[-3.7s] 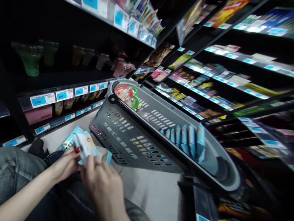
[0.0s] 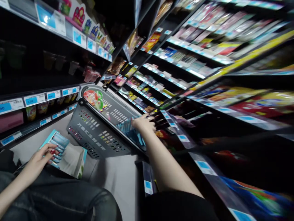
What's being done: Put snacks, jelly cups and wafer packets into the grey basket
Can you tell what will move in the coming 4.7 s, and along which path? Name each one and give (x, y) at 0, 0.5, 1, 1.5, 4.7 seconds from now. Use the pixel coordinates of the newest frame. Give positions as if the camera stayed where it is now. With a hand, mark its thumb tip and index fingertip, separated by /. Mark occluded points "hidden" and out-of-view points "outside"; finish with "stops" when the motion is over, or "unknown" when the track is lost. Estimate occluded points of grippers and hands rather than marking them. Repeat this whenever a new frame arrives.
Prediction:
bunch of light blue wafer packets: hidden hidden (59, 143) (48, 151) (169, 131)
left hand: (53, 149)/(55, 147) (51, 148)/(55, 146) (53, 150)/(55, 148) (47, 151)/(50, 140) (53, 151)/(57, 149)

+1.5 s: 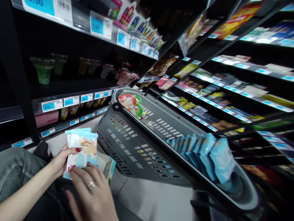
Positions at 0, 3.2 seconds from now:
bunch of light blue wafer packets: (82, 152) outside
left hand: (80, 151)/(82, 140) (84, 152)/(87, 151)
right hand: (75, 181)/(73, 168) outside

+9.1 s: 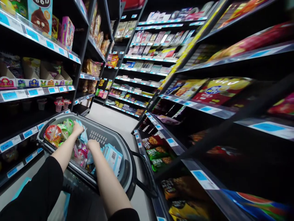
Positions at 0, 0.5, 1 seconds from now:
left hand: (84, 126)/(82, 124) (88, 131)/(86, 129) (88, 133)/(86, 130)
right hand: (87, 141)/(89, 141) (90, 137)/(94, 138) (87, 134)/(89, 134)

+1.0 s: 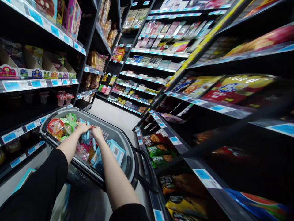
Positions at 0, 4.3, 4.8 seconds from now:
bunch of light blue wafer packets: (116, 152) (107, 161) (110, 161)
row of light blue wafer packets: (88, 134) (111, 141) (111, 141)
left hand: (91, 127)/(89, 125) (108, 139)/(107, 139) (121, 158)/(117, 158)
right hand: (90, 129)/(92, 128) (110, 146)/(113, 146) (108, 151)/(114, 149)

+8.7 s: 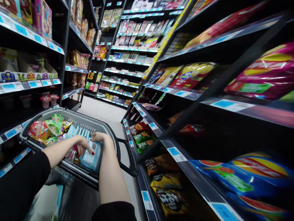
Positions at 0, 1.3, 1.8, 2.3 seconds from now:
bunch of light blue wafer packets: (91, 154) (95, 149) (89, 154) (90, 155)
left hand: (93, 153)/(91, 155) (76, 124)/(74, 122) (80, 129)/(80, 127) (81, 127)/(80, 124)

